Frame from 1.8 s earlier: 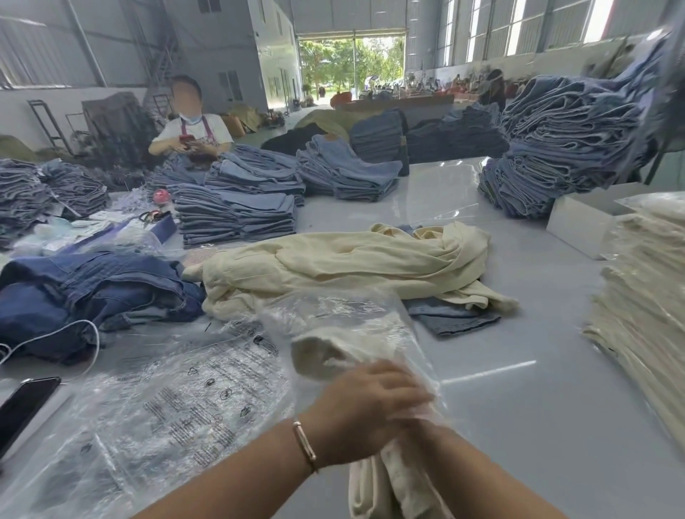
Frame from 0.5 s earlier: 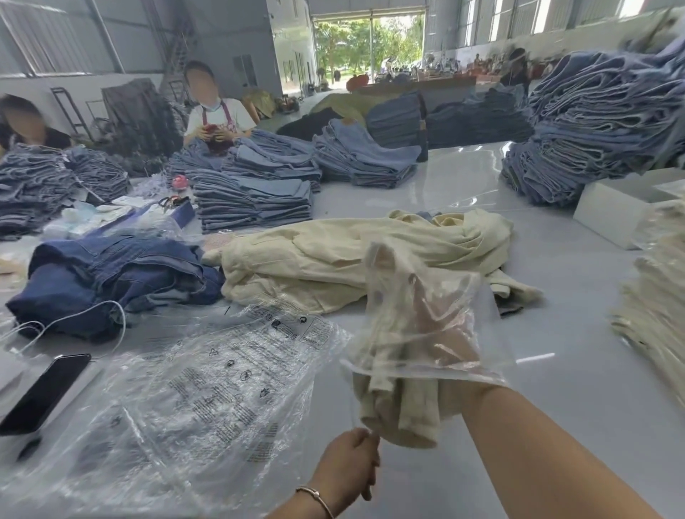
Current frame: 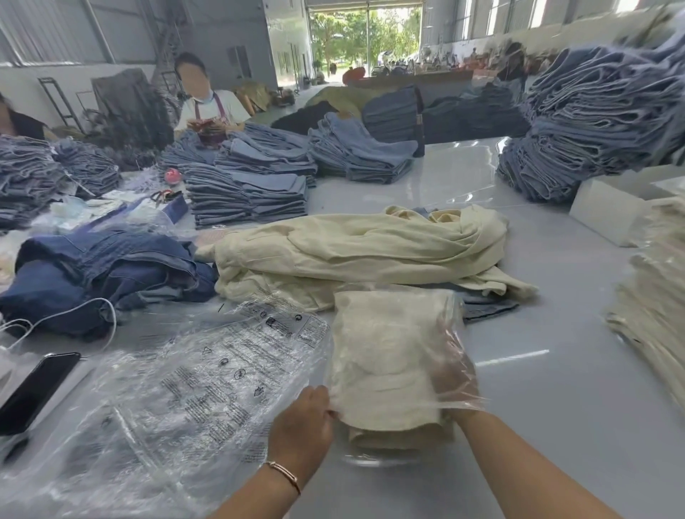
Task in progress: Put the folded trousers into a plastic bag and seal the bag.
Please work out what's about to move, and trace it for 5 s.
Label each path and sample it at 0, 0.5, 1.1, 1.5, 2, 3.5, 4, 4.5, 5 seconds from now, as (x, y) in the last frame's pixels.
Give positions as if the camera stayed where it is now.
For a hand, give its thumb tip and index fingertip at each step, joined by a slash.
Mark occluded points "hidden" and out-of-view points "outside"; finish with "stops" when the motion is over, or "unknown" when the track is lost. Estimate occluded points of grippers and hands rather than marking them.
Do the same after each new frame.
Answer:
clear plastic bag: (398, 366) (399, 364) (404, 371) (390, 378) (382, 377) (377, 376) (382, 375) (387, 372) (378, 373)
left hand: (328, 401)/(330, 387) (350, 477)/(338, 429) (336, 425)/(333, 425) (320, 459)/(308, 453) (302, 436)/(298, 458) (288, 433)/(282, 446) (282, 423)/(274, 437) (316, 381)/(303, 399) (337, 380)/(338, 382)

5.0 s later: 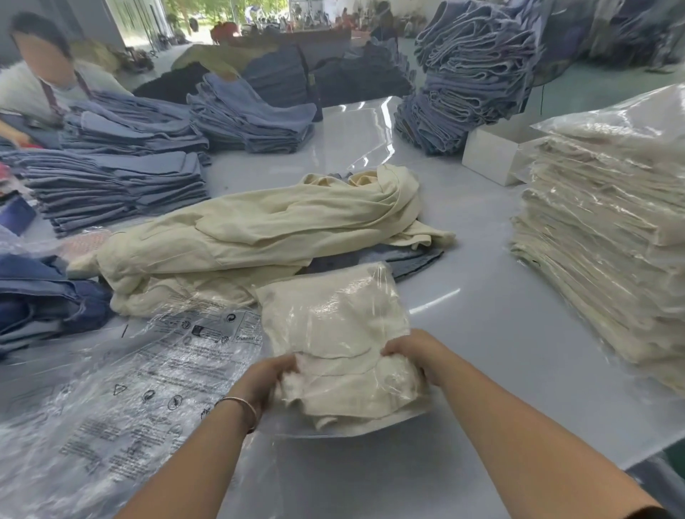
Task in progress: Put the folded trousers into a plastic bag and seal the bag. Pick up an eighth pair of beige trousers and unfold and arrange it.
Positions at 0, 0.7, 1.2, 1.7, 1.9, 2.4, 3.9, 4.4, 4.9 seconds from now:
folded beige trousers: (340, 348) (625, 80) outside (575, 113) stops
clear plastic bag: (340, 351) (636, 66) outside (573, 108) stops
beige trousers with elastic waist: (262, 225) (262, 225) (262, 225) (262, 225) (262, 225) (262, 225) hidden (287, 374) (277, 353)
left hand: (301, 371)/(303, 374) (674, 114)/(666, 89) outside (558, 181)/(568, 183) (373, 252)/(384, 252) (214, 247)/(211, 238) unknown
right hand: (382, 355)/(387, 345) outside outside (583, 124)/(565, 110) (422, 213)/(413, 205) (276, 239)/(276, 206) unknown

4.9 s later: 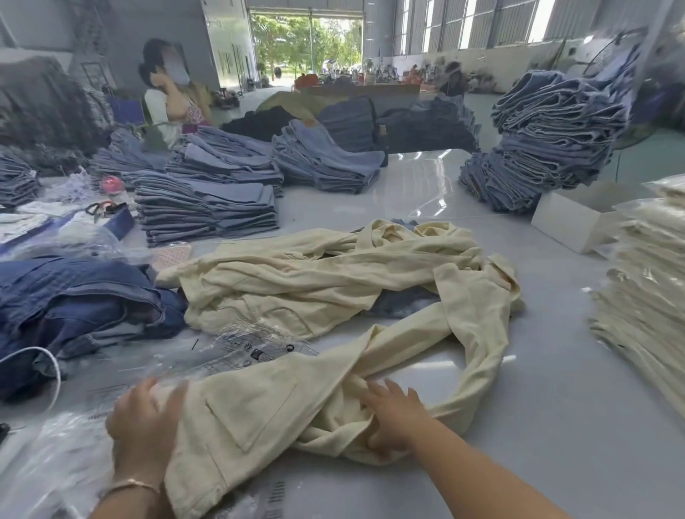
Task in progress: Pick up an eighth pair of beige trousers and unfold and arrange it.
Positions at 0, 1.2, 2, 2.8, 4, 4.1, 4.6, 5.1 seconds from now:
beige trousers with elastic waist: (321, 391) (331, 397) (326, 390) (354, 454) (340, 453) (325, 451) (277, 443) (254, 439)
left hand: (187, 388)/(168, 382) (225, 379)/(230, 377) (317, 456)/(294, 412) (279, 477)/(268, 457) (252, 503)/outside (222, 480)/(222, 495) (177, 419)/(156, 409) (159, 418)/(151, 374)
right hand: (378, 434)/(362, 397) (373, 431)/(369, 393) (408, 359)/(400, 351) (494, 421)/(499, 408) (409, 408)/(411, 408) (387, 403)/(393, 407) (253, 353)/(261, 328) (226, 369)/(229, 366)

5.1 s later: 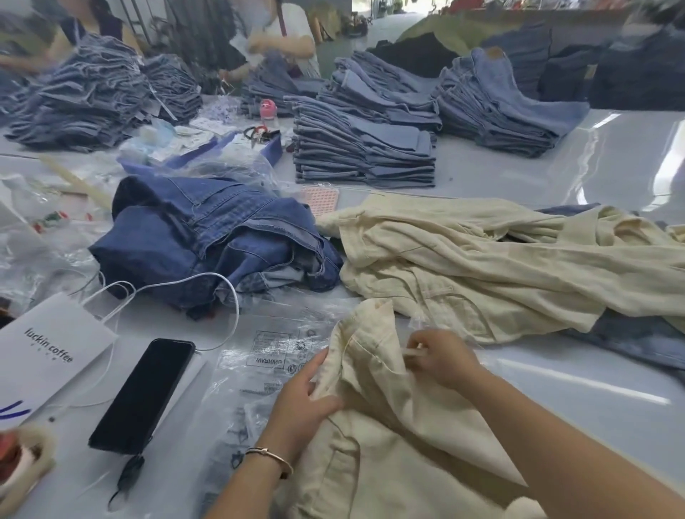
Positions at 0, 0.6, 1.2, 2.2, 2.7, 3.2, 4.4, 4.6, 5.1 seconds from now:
beige trousers with elastic waist: (423, 449) (439, 414) (506, 447) outside outside outside outside (600, 475) (650, 452)
left hand: (340, 401)/(331, 344) (292, 380)/(277, 354) (380, 425)/(368, 396) (605, 511)/(607, 504) outside outside (647, 464)/(663, 423) (676, 432)/(655, 387) (644, 363)/(615, 341)
right hand: (402, 359)/(406, 356) (406, 295)/(414, 270) outside outside outside outside outside outside outside

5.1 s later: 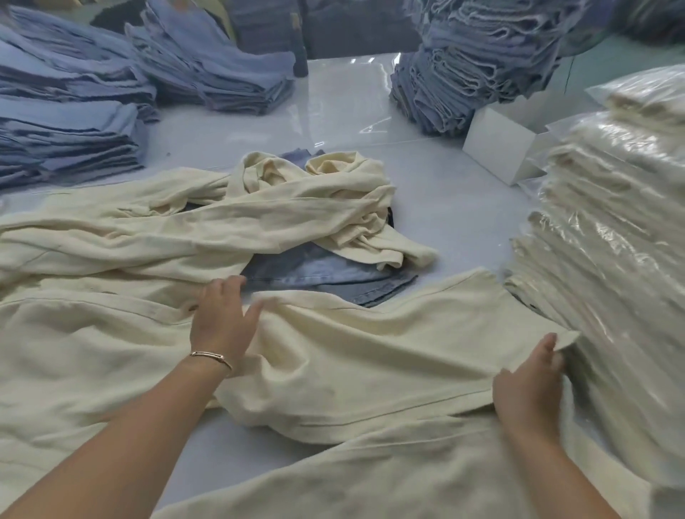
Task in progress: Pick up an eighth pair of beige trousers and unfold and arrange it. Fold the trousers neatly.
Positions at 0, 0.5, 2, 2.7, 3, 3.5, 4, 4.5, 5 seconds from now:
beige trousers with elastic waist: (252, 380) (260, 386) (209, 445) (199, 444) (148, 438) outside outside outside outside
left hand: (260, 298)/(242, 285) (174, 452)/(169, 434) (17, 337)/(26, 327) outside/(7, 332) outside outside outside outside outside
right hand: (510, 373)/(552, 336) (345, 450)/(342, 423) (237, 349)/(239, 314) (289, 351)/(298, 341) (311, 291)/(328, 315) outside outside outside outside

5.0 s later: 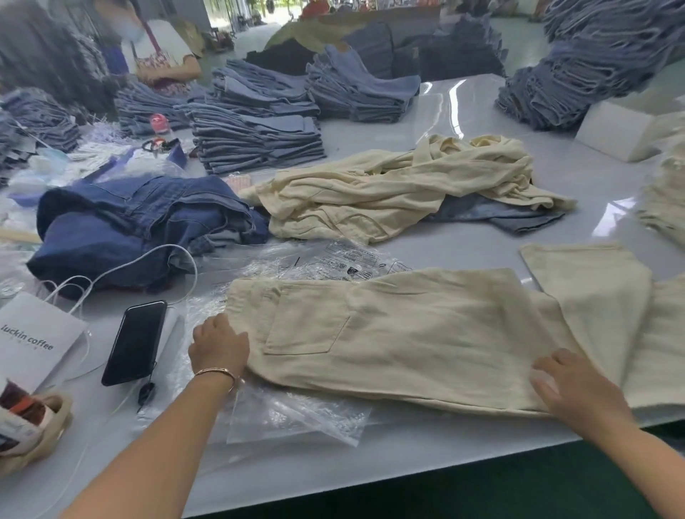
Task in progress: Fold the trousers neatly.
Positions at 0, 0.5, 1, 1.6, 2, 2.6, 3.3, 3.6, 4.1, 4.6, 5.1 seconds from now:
beige trousers with elastic waist: (471, 340) (456, 332) (399, 308) (416, 317) (412, 330) (416, 327) (493, 321) (517, 313) (567, 273) (531, 281) (517, 286)
left hand: (242, 334)/(227, 322) (248, 324)/(230, 320) (193, 347)/(178, 348) (183, 366)/(164, 373) (312, 356)/(307, 347) (328, 389)/(331, 392) (502, 268)/(503, 259) (536, 250)/(518, 247) (548, 183)/(547, 189) outside (590, 251)/(567, 237)
right hand: (535, 373)/(531, 374) (425, 401)/(399, 356) (415, 334)/(380, 309) (455, 342)/(406, 326) (426, 338)/(424, 309) (493, 342)/(472, 326) (642, 299)/(658, 274) (621, 298)/(631, 270) (592, 260)/(587, 239) outside outside/(681, 260)

